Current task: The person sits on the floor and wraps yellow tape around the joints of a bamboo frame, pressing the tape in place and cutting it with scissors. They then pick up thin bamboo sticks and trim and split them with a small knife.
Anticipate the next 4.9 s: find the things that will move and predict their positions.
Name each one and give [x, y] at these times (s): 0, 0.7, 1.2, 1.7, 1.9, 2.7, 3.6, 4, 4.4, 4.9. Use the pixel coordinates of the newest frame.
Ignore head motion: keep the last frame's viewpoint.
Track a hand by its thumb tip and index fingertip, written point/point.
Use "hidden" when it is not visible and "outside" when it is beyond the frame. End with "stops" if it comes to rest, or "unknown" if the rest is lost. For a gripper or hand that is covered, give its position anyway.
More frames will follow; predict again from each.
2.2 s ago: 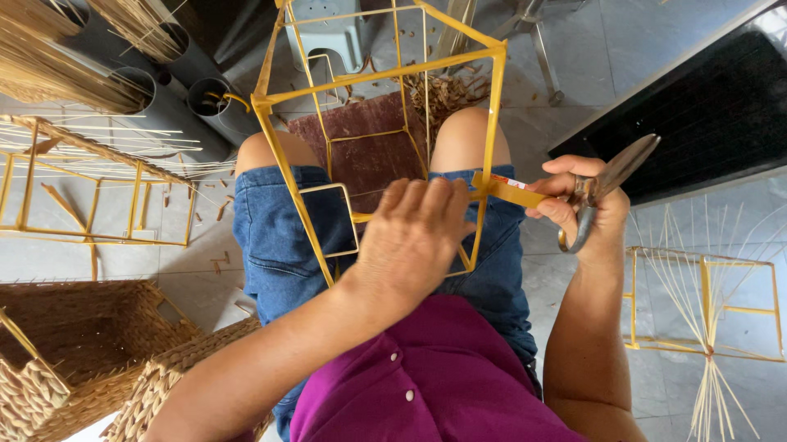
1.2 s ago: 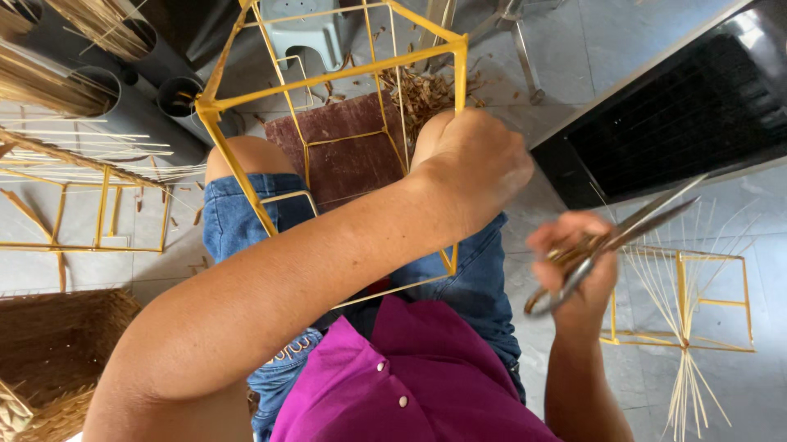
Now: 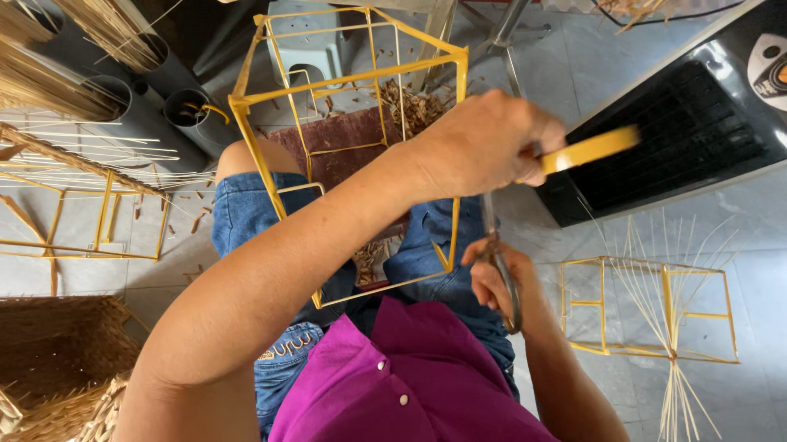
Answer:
yellow taped box frame: [350, 147] [349, 145] [362, 120] [369, 122] [367, 119] [368, 132] [361, 119] [347, 99] [346, 100] [340, 105]
roll of yellow tape: [588, 150] [134, 176] [272, 291] [403, 287] [385, 275] [481, 263] [489, 199] [477, 201] stops
large metal scissors: [494, 252] [520, 114] [553, 126] [520, 284] [497, 275] [603, 265] [562, 214] [552, 209] [540, 210] [543, 210]
left hand: [534, 180]/[543, 162] [169, 264]/[146, 246] [245, 368]/[244, 334] [287, 293]/[270, 280] [272, 272]/[248, 268] [311, 268]/[288, 264] [322, 271]/[317, 248] [327, 262]/[312, 253] [440, 242]/[454, 200] [477, 228]/[468, 225]
right hand: [472, 263]/[467, 262] [459, 146]/[465, 111] [510, 100]/[534, 67] [460, 318]/[457, 263] [435, 307]/[436, 254] [541, 304]/[528, 233] [508, 221]/[532, 190] [500, 219]/[519, 189] [496, 220]/[510, 191] [497, 222]/[512, 192]

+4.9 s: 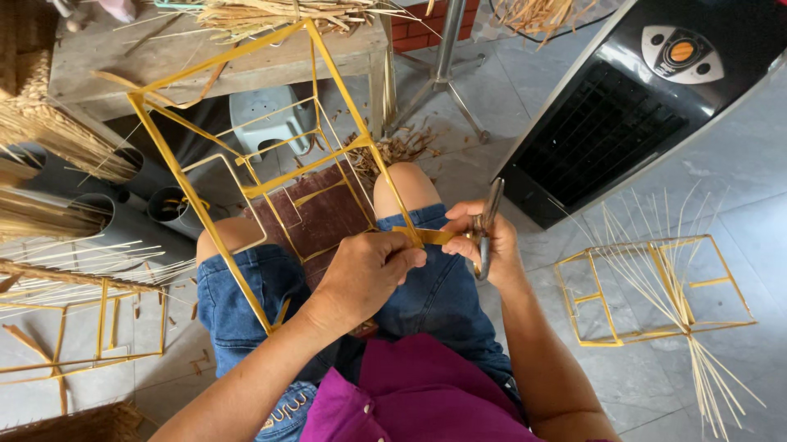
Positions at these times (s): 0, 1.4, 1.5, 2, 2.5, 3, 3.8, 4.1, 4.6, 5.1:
yellow taped box frame: [280, 178] [295, 177] [296, 176] [294, 177] [296, 178] [284, 183] [261, 166] [279, 154] [277, 153] [260, 133]
roll of yellow tape: [425, 235] [473, 224] [476, 224] [480, 223] [482, 223] [396, 75] [197, 250] [200, 227] [187, 221] [199, 237]
large metal scissors: [487, 223] [465, 295] [465, 294] [467, 289] [456, 277] [507, 245] [387, 67] [358, 16] [340, 10] [399, 85]
left hand: [420, 255]/[414, 255] [436, 235]/[452, 222] [438, 234]/[455, 221] [439, 234]/[455, 220] [439, 233]/[457, 219] [384, 131]/[386, 105] [220, 281]/[216, 273] [227, 255]/[225, 249] [218, 249]/[210, 237] [222, 275]/[215, 262]
right hand: [449, 244]/[456, 214] [457, 340]/[448, 303] [454, 339]/[447, 305] [455, 330]/[450, 299] [442, 307]/[436, 277] [455, 249]/[467, 232] [352, 85]/[357, 68] outside outside [365, 84]/[381, 71]

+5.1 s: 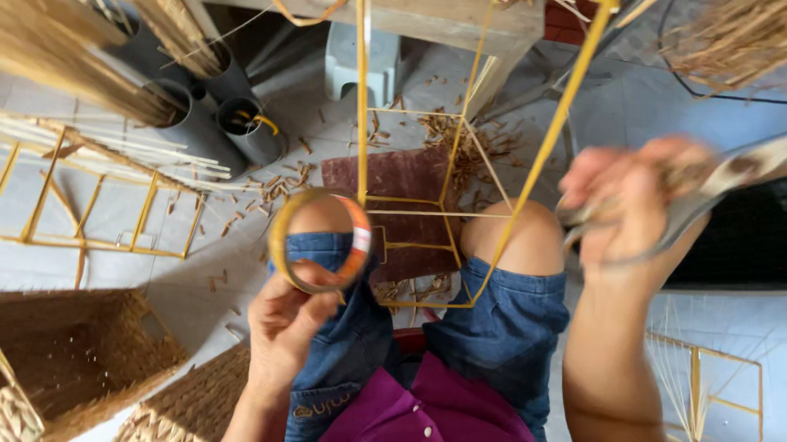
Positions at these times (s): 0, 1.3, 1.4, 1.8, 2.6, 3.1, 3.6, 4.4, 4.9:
yellow taped box frame: [443, 153] [442, 170] [440, 172] [439, 178] [446, 160] [450, 142] [442, 143] [404, 131] [437, 175]
roll of yellow tape: [321, 242] [446, 238] [497, 245] [564, 227] [535, 208] [527, 208] [531, 209] [472, 234] [429, 242]
large metal scissors: [682, 196] [523, 245] [573, 266] [601, 262] [566, 236] [561, 229] [573, 227] [572, 173] [474, 209]
left hand: [333, 296]/[330, 279] [369, 213]/[356, 195] [366, 213]/[354, 196] [363, 217]/[347, 202] [407, 232]/[444, 193] [494, 248]/[513, 210] [488, 234]/[499, 224] [386, 233]/[371, 242] [353, 249]/[352, 242]
right hand: [639, 177]/[648, 154] [488, 273]/[478, 233] [529, 283]/[529, 244] [577, 252]/[588, 228] [535, 239]/[559, 212] [528, 236]/[549, 211] [543, 235]/[564, 204] [545, 237]/[506, 189] [454, 265]/[437, 222]

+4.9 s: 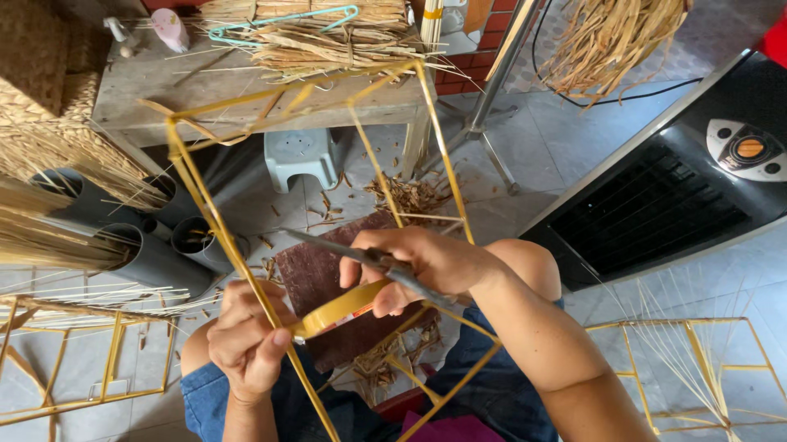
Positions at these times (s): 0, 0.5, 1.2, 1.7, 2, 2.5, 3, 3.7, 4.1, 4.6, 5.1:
yellow taped box frame: [338, 246] [355, 258] [353, 257] [351, 258] [344, 252] [339, 246] [357, 248] [364, 237] [365, 235] [419, 240] [344, 246]
roll of yellow tape: [350, 304] [359, 309] [520, 239] [506, 240] [497, 238] [492, 238] [481, 232] [481, 228] [485, 238] [478, 275] [429, 278]
large metal scissors: [381, 264] [393, 279] [569, 212] [546, 219] [536, 221] [534, 220] [519, 222] [515, 212] [541, 208] [599, 225] [523, 228]
left hand: [291, 331]/[292, 325] [275, 319]/[278, 316] [267, 307]/[272, 309] [274, 309]/[259, 305] [287, 314]/[282, 297] [290, 304]/[278, 292] [394, 257]/[398, 231] [445, 237]/[441, 232] [463, 254]/[435, 259] [399, 274]/[387, 276] [294, 301]/[300, 312]
right hand: [378, 319]/[354, 284] [393, 330]/[375, 291] [531, 243]/[541, 214] [510, 244]/[521, 214] [502, 243]/[512, 215] [499, 238]/[507, 213] [491, 241]/[498, 214] [494, 232]/[495, 210] [522, 239]/[504, 208] [553, 277]/[528, 230] [486, 280]/[466, 237]

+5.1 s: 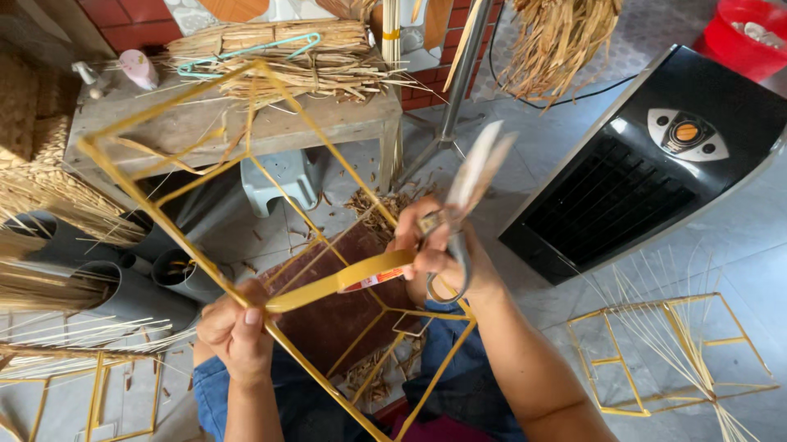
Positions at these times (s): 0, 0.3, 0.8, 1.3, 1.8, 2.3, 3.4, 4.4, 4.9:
yellow taped box frame: [301, 252] [287, 265] [269, 268] [269, 268] [267, 267] [274, 269] [291, 283] [310, 267] [302, 265]
roll of yellow tape: [375, 270] [352, 285] [403, 191] [390, 199] [381, 231] [380, 233] [375, 247] [392, 223] [380, 206]
large metal scissors: [455, 215] [415, 233] [426, 146] [418, 158] [403, 198] [403, 202] [392, 240] [401, 190] [410, 235]
left hand: [254, 306]/[264, 318] [245, 321]/[256, 317] [251, 342]/[253, 339] [247, 339]/[255, 340] [270, 342]/[256, 326] [270, 327]/[262, 321] [347, 259]/[345, 254] [366, 226]/[375, 218] [362, 223]/[365, 211]
right hand: [425, 265]/[409, 230] [383, 278]/[375, 252] [413, 197]/[401, 160] [398, 195]/[398, 165] [388, 225]/[385, 204] [388, 230]/[385, 209] [384, 261]/[376, 236] [396, 220]/[396, 196] [407, 266]/[403, 227]

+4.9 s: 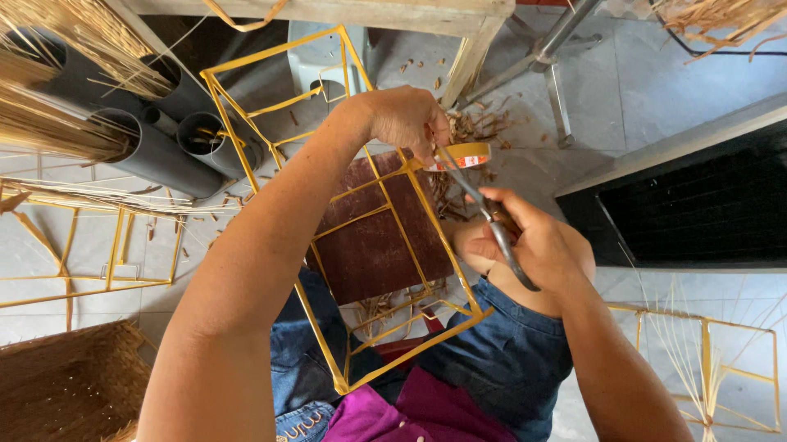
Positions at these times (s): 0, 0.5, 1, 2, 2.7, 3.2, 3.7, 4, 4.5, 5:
roll of yellow tape: [457, 156] [466, 143] [462, 140] [463, 136] [427, 35] [500, 190] [484, 193] [509, 197] [494, 192] [494, 193]
large metal scissors: [486, 209] [481, 223] [473, 222] [454, 210] [482, 187] [551, 163] [527, 174] [539, 174] [535, 181] [535, 185]
left hand: [428, 172]/[436, 155] [427, 161]/[440, 149] [426, 160]/[438, 147] [431, 157]/[440, 144] [423, 67]/[427, 53] [459, 242]/[469, 219] [424, 246]/[427, 201] [386, 250]/[385, 214] [375, 179]/[376, 175] [394, 169]/[404, 161]
right hand: [469, 247]/[480, 195] [465, 249]/[463, 234] [455, 242]/[456, 240] [437, 213]/[435, 221] [457, 189]/[458, 190] [522, 181]/[513, 165] [498, 188]/[484, 175] [514, 192]/[497, 174] [502, 192]/[500, 185] [503, 188]/[494, 180]

